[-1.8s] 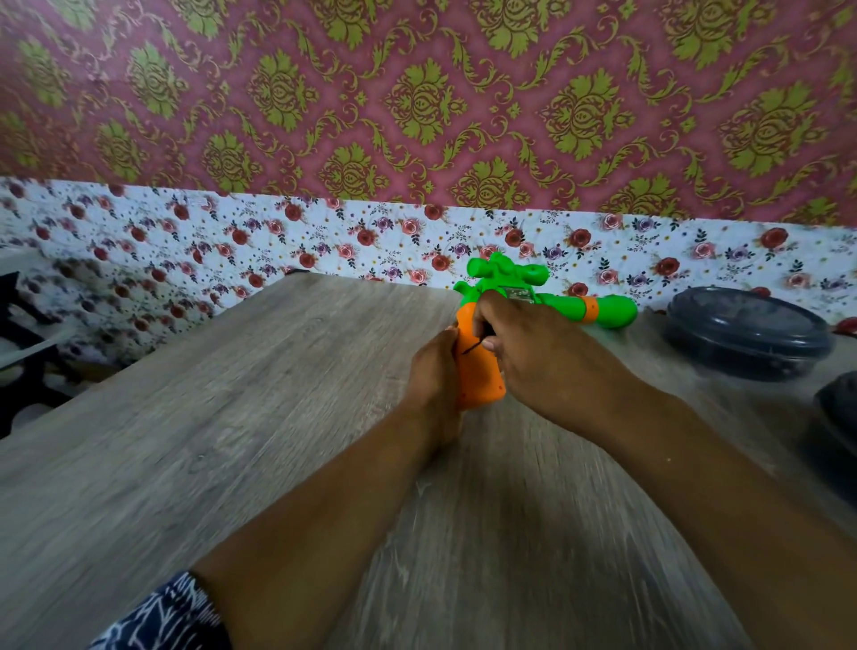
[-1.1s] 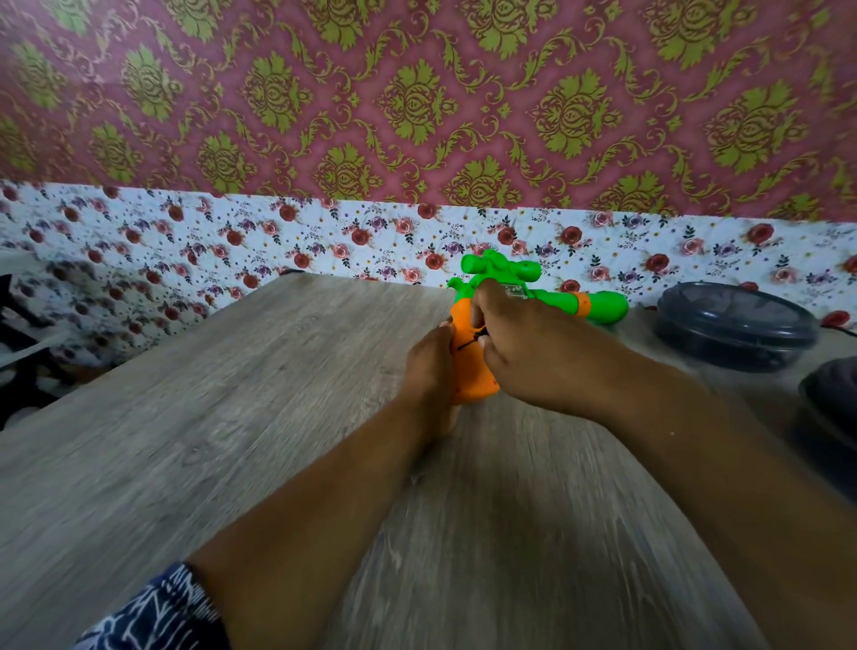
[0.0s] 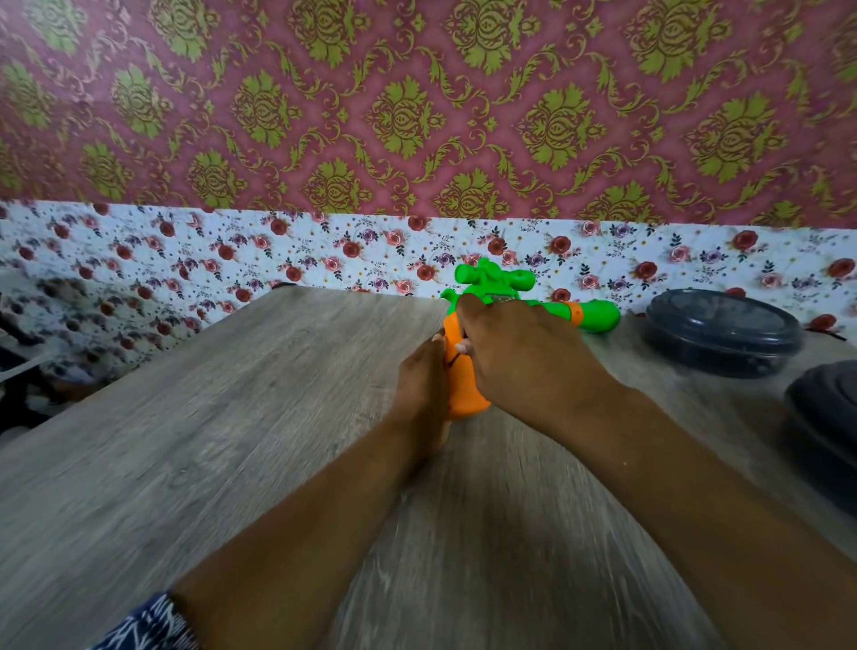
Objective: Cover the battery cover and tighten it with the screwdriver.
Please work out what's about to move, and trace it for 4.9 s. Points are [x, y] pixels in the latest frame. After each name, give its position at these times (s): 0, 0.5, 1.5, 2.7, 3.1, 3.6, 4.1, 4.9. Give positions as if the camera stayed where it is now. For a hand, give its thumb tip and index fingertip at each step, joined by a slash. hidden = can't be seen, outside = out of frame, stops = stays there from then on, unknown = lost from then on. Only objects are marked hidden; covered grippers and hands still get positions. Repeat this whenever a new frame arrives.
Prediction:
small black screwdriver: [462, 351] [473, 347] [470, 345] [479, 353] [480, 360] [467, 357] stops
left hand: [440, 342]/[459, 341] [440, 339]/[460, 336] [444, 337]/[463, 333] [444, 338]/[466, 333] [449, 339]/[468, 326] [449, 340]/[467, 345] [448, 338]/[477, 334] [450, 342]/[480, 346]
right hand: [459, 322]/[457, 302] [474, 344]/[465, 325] [474, 326]/[464, 312] [467, 347]/[478, 335] [461, 334]/[498, 351] [457, 336]/[465, 331] [445, 324]/[473, 322] [468, 331]/[455, 306]

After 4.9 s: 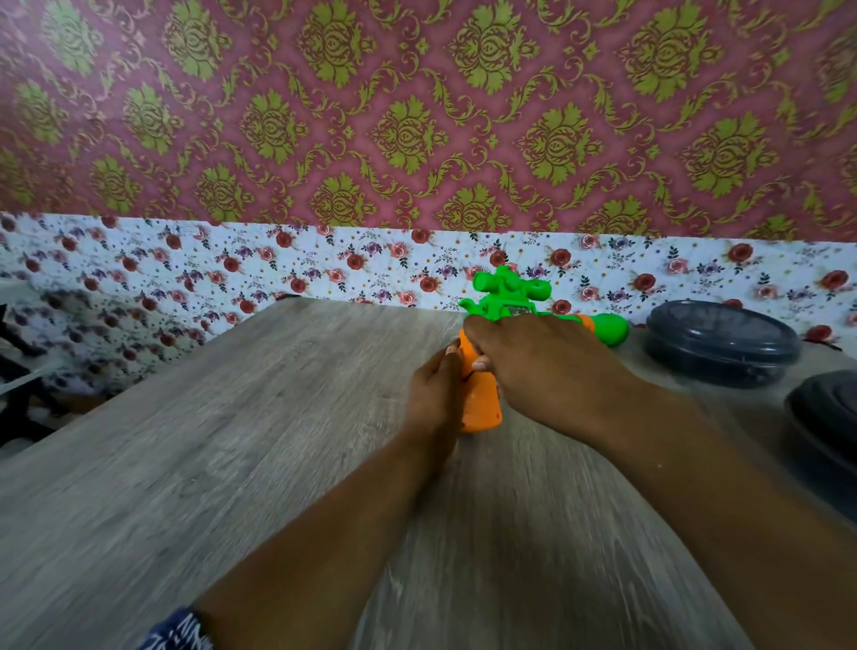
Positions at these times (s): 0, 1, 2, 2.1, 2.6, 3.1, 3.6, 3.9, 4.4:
left hand: [456, 352]/[486, 355] [453, 351]/[474, 349] [454, 352]/[475, 352] [453, 354]/[480, 354] [453, 350]/[464, 355] [454, 353]/[480, 356] [450, 350]/[474, 353] stops
right hand: [476, 341]/[462, 316] [472, 365]/[482, 342] [481, 348]/[470, 323] [477, 348]/[466, 327] [465, 345]/[479, 344] [478, 345]/[446, 310] [467, 345]/[472, 326] [473, 342]/[461, 322] [481, 351]/[474, 320]

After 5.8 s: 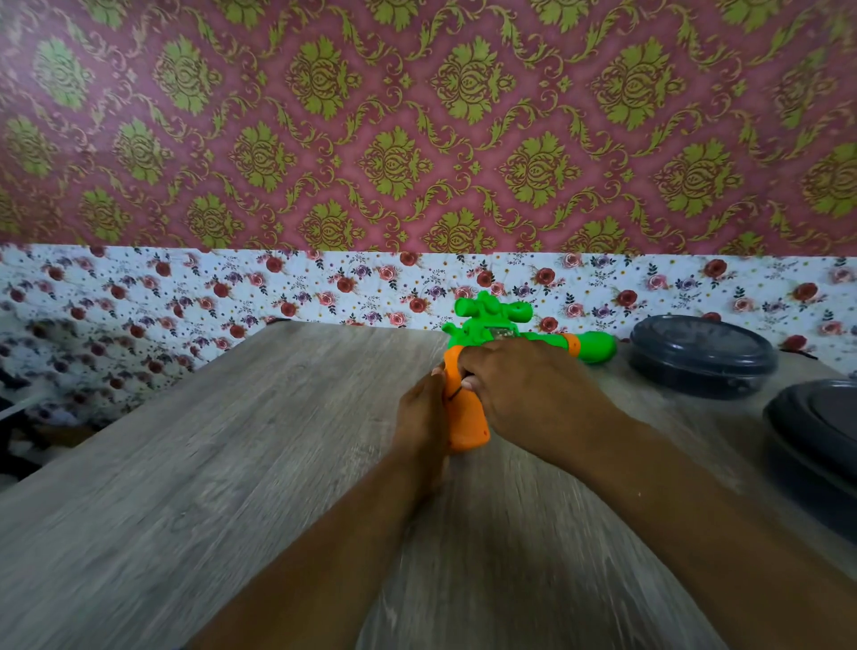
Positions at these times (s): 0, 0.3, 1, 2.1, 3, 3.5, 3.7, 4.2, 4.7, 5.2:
green and orange toy gun: [491, 332] [491, 337] [496, 335] [494, 339] [509, 344] [504, 341] [496, 340] [496, 339] [489, 338] [486, 339]
small black screwdriver: [461, 389] [455, 394] hidden [492, 385] [483, 402] [478, 411] [469, 403] [491, 411] [467, 403] [482, 407]
left hand: [438, 373]/[461, 371] [441, 377]/[460, 381] [447, 376]/[473, 386] [448, 369]/[478, 378] [467, 384]/[480, 374] [471, 373]/[479, 372] [464, 372]/[470, 374] [456, 370]/[467, 383] [453, 371]/[468, 368] [449, 372]/[464, 377]
right hand: [464, 363]/[455, 355] [479, 434]/[490, 409] [460, 371]/[444, 345] [478, 385]/[472, 388] [468, 418]/[465, 412] [481, 405]/[477, 404] [507, 392]/[504, 399] [488, 398]/[496, 424] [504, 383]/[508, 386] [486, 397]/[482, 419]

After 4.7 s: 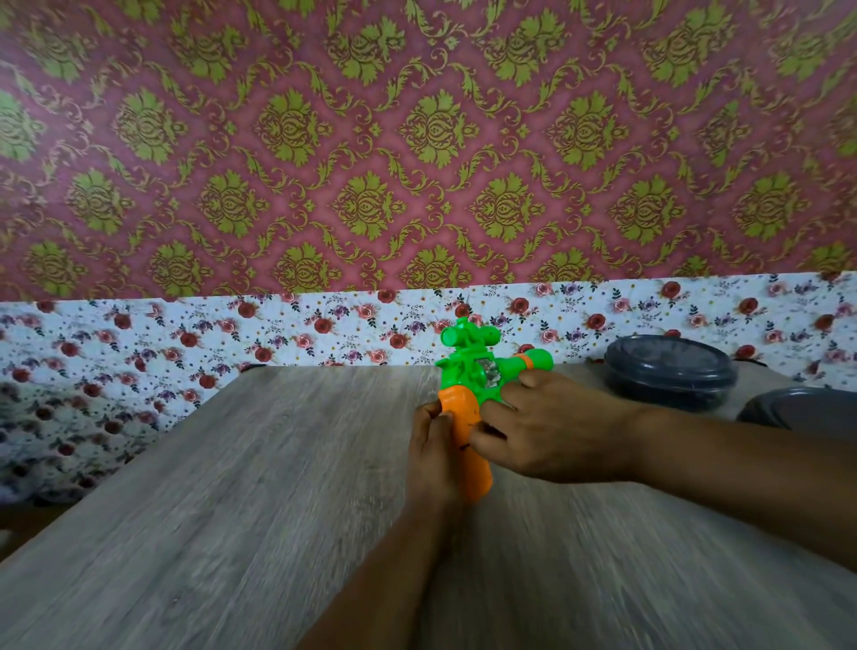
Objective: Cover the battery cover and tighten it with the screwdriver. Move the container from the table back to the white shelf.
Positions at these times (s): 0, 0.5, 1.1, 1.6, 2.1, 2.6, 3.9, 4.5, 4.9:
green and orange toy gun: [479, 374] [478, 376] [477, 376] [471, 380] [457, 412] [442, 432] stops
small black screwdriver: [470, 445] [485, 447] [475, 435] [532, 427] [505, 485] [491, 506] [590, 466] [667, 453] [764, 408]
left hand: [451, 412]/[464, 407] [447, 414]/[462, 417] [450, 408]/[454, 397] [433, 419]/[435, 413] [443, 440]/[431, 471] [419, 462]/[396, 486] [580, 543]/[554, 488] [570, 576]/[559, 582] [582, 545]/[574, 492]
right hand: [505, 421]/[509, 424] [486, 436]/[486, 460] [499, 433]/[500, 438] [516, 431]/[520, 452] [486, 483]/[491, 497] [476, 510]/[474, 525] [577, 459]/[566, 476] [647, 448]/[624, 453] [744, 407]/[733, 425]

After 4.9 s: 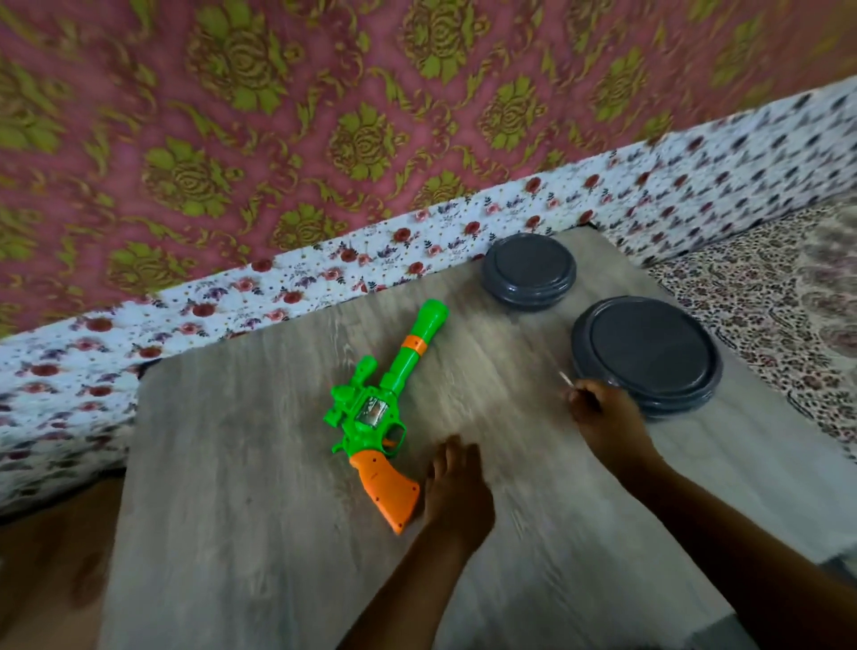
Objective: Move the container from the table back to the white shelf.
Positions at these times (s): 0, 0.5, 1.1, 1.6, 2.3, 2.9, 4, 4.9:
small black screwdriver: [578, 390] [700, 311] [691, 316] [683, 322] [537, 349] [433, 315] outside outside
small round gray lidded container: [529, 271] [529, 271] [528, 269] [495, 290] [300, 365] [178, 450] outside outside
large round gray lidded container: [645, 354] [645, 354] [651, 353] [632, 361] [478, 416] [388, 397] outside outside
left hand: [482, 478]/[473, 435] [514, 324]/[504, 317] [526, 284]/[523, 294] [486, 309]/[485, 309] [278, 405]/[277, 410] [157, 503]/[161, 497] outside outside
right hand: [568, 391]/[562, 402] [711, 317]/[703, 313] [685, 309]/[696, 337] [681, 316]/[682, 340] [537, 342]/[547, 372] [429, 309]/[445, 335] outside outside

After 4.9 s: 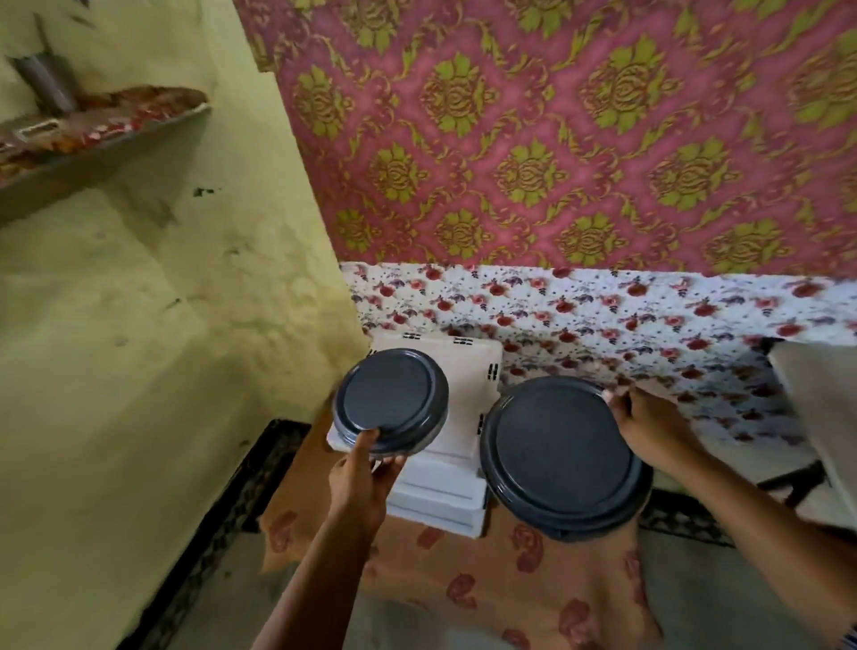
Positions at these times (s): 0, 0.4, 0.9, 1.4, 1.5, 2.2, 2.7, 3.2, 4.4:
small black screwdriver: [613, 395] [588, 441] [563, 491] [499, 545] [491, 547] [479, 515] [456, 486] [448, 525] hidden
small round gray lidded container: [391, 401] [419, 385] [432, 379] stops
large round gray lidded container: [565, 456] [547, 492] [526, 538] [461, 591] [446, 582] [443, 505] [441, 496] [434, 495] [434, 495]
left hand: [383, 429]/[384, 428] [402, 401]/[398, 408] [409, 394]/[409, 403] [388, 524]/[389, 524] [380, 527]/[378, 527] [392, 483]/[396, 486] [389, 472]/[394, 465] [348, 500]/[358, 494] [348, 494]/[346, 433]
right hand: [610, 390]/[622, 422] [587, 434]/[582, 470] [562, 482]/[552, 523] [483, 525]/[487, 552] [475, 529]/[472, 555] [464, 520]/[457, 510] [454, 490]/[454, 481] [442, 534]/[424, 527] [371, 388]/[375, 380]

